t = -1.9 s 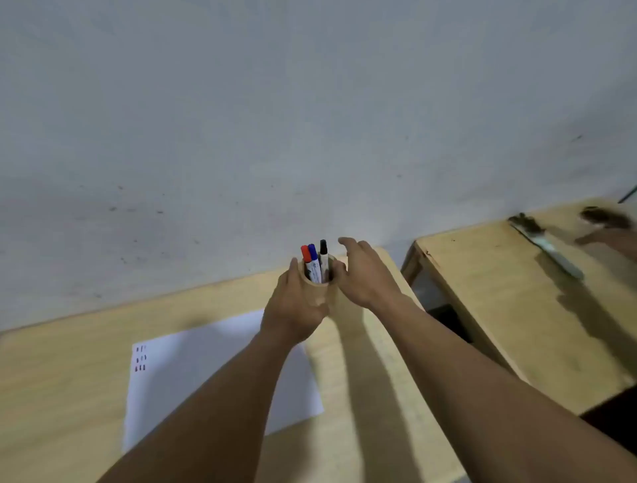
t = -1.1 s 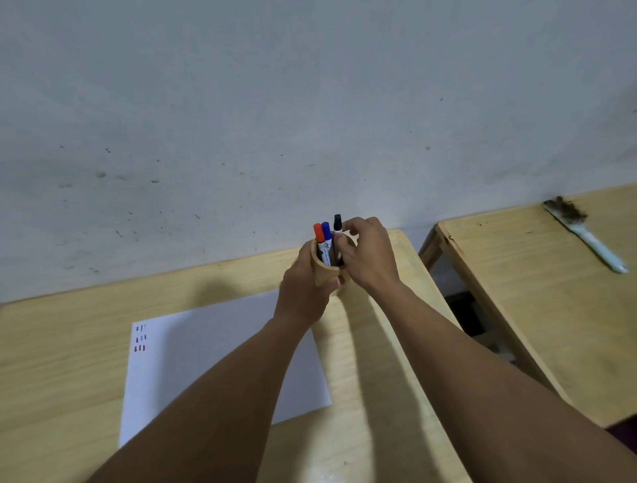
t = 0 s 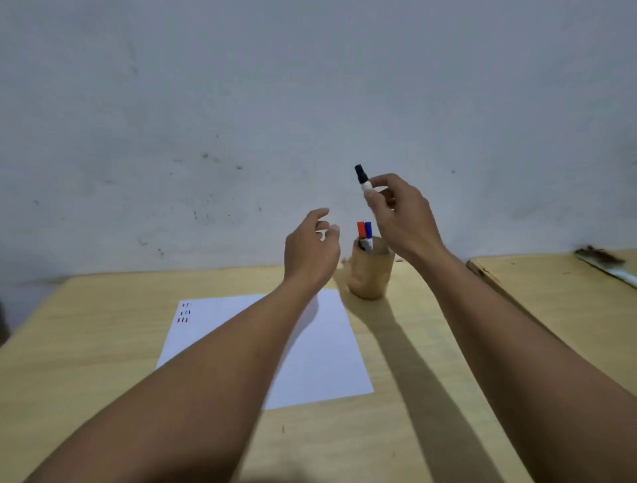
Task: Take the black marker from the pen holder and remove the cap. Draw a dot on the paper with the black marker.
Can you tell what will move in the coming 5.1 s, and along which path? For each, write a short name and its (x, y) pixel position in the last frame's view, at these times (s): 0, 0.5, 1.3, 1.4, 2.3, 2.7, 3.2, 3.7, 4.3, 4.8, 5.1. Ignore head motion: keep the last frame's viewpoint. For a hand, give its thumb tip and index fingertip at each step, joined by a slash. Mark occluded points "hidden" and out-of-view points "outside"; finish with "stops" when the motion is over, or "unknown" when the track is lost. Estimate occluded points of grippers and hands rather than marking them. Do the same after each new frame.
black marker: (375, 203) (319, 242) (319, 215) (326, 214) (242, 266) (223, 284) (216, 294) (200, 298) stops
black marker cap: (360, 173) (290, 199) (267, 212) (255, 217) (156, 331) (150, 333) stops
left hand: (332, 226)/(328, 209) (278, 201)/(292, 196) (255, 210)/(267, 216) (246, 213)/(256, 224) (139, 331)/(149, 321) (147, 339)/(148, 307) (164, 382)/(163, 343) (155, 386)/(160, 342) stops
right hand: (368, 183)/(366, 187) (313, 215)/(309, 217) (287, 209)/(282, 211) (294, 210)/(289, 210) (220, 267)/(214, 265) (203, 285)/(196, 287) (196, 301)/(194, 304) (182, 310)/(184, 323) (182, 312)/(192, 331) (186, 315)/(197, 330) (185, 313)/(189, 332)

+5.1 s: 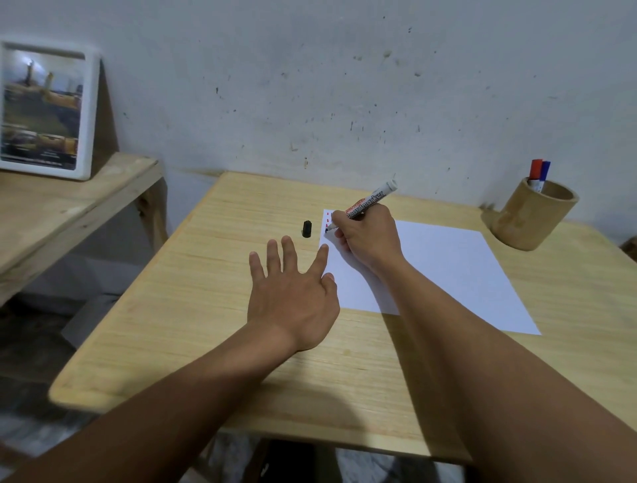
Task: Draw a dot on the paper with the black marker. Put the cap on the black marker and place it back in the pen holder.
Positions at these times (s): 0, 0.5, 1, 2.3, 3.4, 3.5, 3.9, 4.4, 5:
black marker: (363, 206) (370, 202) (398, 187) (515, 144) (525, 161) (544, 163) (606, 160) (594, 153) (562, 179)
black marker cap: (308, 228) (308, 228) hidden (430, 141) (519, 88) (545, 91) (624, 105) (615, 116) (565, 157)
left hand: (326, 273)/(323, 238) (322, 267)/(312, 236) (302, 223)/(316, 227) (418, 129)/(427, 131) (523, 85)/(527, 70) (551, 87)/(553, 72) (513, 184)/(503, 150) (568, 223)/(530, 185) (558, 223)/(529, 188)
right hand: (341, 217)/(341, 236) (341, 208)/(337, 224) (373, 189)/(367, 198) (474, 139)/(467, 143) (506, 156)/(493, 157) (523, 160)/(512, 162) (587, 163)/(578, 161) (581, 154)/(579, 148) (558, 183)/(554, 190)

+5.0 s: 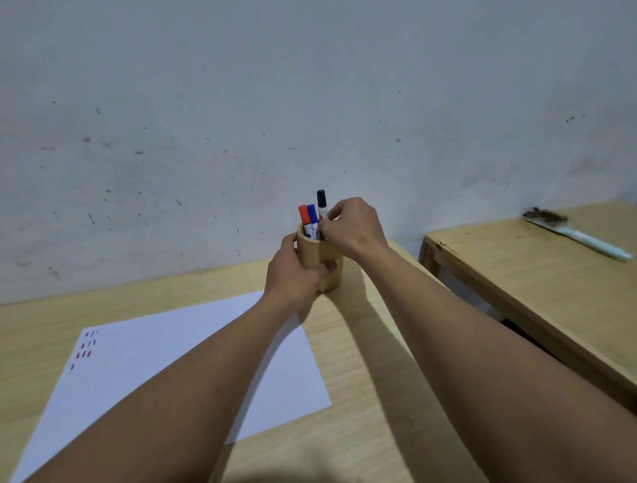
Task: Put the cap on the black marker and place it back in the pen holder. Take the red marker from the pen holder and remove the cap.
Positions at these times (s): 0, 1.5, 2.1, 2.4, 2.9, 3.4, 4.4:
red marker: (308, 229) (311, 221) (294, 181) (273, 200) (172, 134) (151, 177) (110, 272)
red marker cap: (304, 214) (311, 192) (297, 125) (229, 142) (80, 134) (50, 191) outside
left hand: (335, 261)/(308, 232) (329, 267)/(309, 239) (255, 182)/(263, 159) (223, 132)/(233, 117) (81, 125)/(95, 126) (37, 182)/(70, 188) (3, 386)/(12, 358)
right hand: (327, 222)/(331, 227) (316, 202)/(324, 221) (298, 137)/(299, 153) (247, 149)/(245, 178) (186, 116)/(184, 125) (76, 172)/(79, 184) (51, 282)/(56, 285)

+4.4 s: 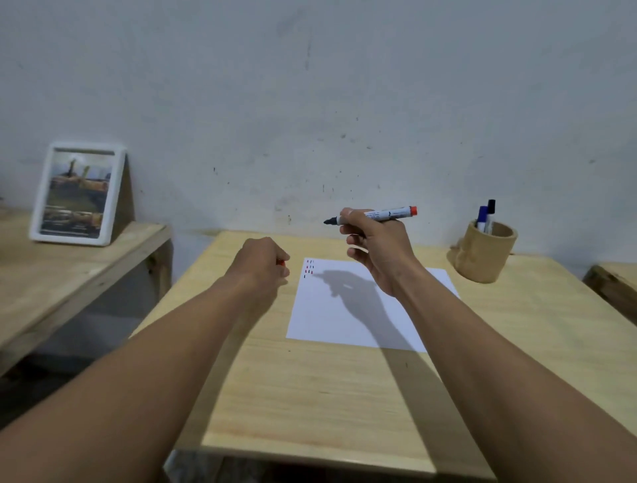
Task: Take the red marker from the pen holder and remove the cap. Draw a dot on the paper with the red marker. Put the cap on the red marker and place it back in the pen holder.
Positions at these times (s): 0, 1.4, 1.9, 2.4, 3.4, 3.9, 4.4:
red marker: (373, 216) (332, 254) (333, 255) (332, 255) (337, 249) (355, 238) (404, 215)
red marker cap: (281, 262) (281, 275) (281, 275) (281, 275) (281, 275) (283, 271) (352, 220)
left hand: (281, 272)/(282, 259) (305, 315)/(305, 287) (304, 316)/(306, 286) (304, 316)/(306, 287) (305, 315)/(306, 287) (287, 271)/(281, 256) (341, 210)/(354, 214)
right hand: (344, 214)/(341, 218) (314, 262)/(313, 273) (315, 263)/(317, 278) (316, 266)/(318, 279) (314, 253)/(317, 264) (341, 238)/(336, 246) (391, 211)/(385, 217)

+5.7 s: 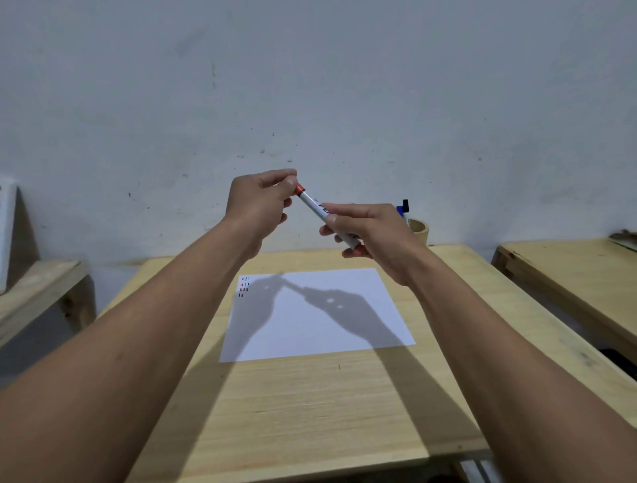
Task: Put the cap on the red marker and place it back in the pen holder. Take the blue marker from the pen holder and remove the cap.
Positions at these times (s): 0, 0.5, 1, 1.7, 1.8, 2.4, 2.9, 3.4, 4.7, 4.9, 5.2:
red marker: (325, 214) (332, 215) (377, 214) (419, 197) (418, 205) (405, 222) (413, 219) stops
red marker cap: (298, 188) (307, 180) (370, 176) (425, 171) (420, 180) (405, 210) (412, 210) stops
blue marker: (401, 215) (401, 215) (401, 215) (401, 215) (401, 215) (401, 215) (400, 215) (399, 218) (399, 185) (383, 195) (361, 187)
blue marker cap: (400, 211) (400, 211) (400, 211) (400, 211) (400, 211) (400, 211) (400, 210) (398, 212) (391, 153) (360, 165) (330, 165)
left hand: (291, 178)/(298, 172) (309, 174)/(310, 166) (365, 178)/(368, 171) (424, 249)/(394, 223) (424, 247)/(402, 225) (420, 245)/(398, 222) (421, 247)/(394, 224) (410, 255)/(394, 226) (361, 181)/(367, 175) (352, 155)/(355, 154) (325, 160)/(328, 157)
right hand: (331, 216)/(322, 209) (332, 211)/(326, 209) (374, 210)/(371, 209) (420, 190)/(420, 190) (419, 199)/(418, 202) (413, 224)/(418, 223) (410, 213)/(404, 206) (408, 214)/(405, 212) (397, 159)/(390, 165) (369, 167)/(360, 176) (358, 173)/(350, 175)

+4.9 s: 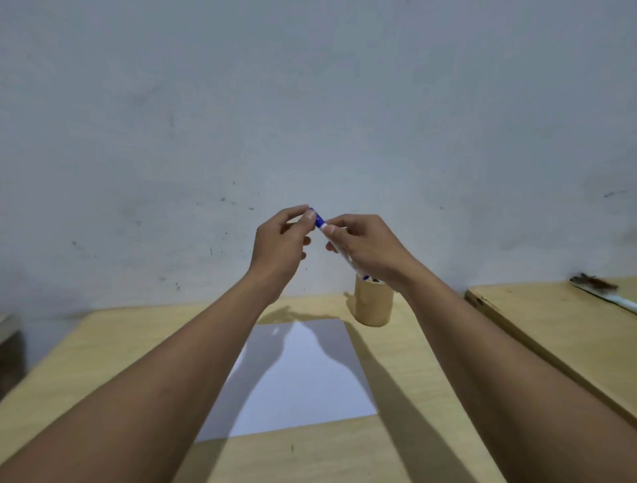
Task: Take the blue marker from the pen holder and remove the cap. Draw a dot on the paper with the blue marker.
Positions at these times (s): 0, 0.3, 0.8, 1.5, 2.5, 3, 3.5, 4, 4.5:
blue marker: (341, 250) (316, 243) (320, 224) (278, 259) (227, 316) (223, 326) (221, 326) (223, 325) (233, 321)
blue marker cap: (317, 219) (283, 221) (274, 222) (187, 288) (161, 353) stops
left hand: (308, 211)/(313, 208) (280, 216)/(284, 212) (276, 220)/(279, 214) (187, 284)/(193, 273) (166, 386)/(174, 369) (172, 399)/(182, 367) stops
right hand: (326, 223)/(319, 230) (312, 230)/(305, 231) (301, 218)/(294, 217) (254, 257)/(251, 256) (208, 324)/(203, 326) (206, 339)/(209, 343) (206, 336)/(213, 350) (207, 337)/(214, 351) (216, 330)/(217, 343)

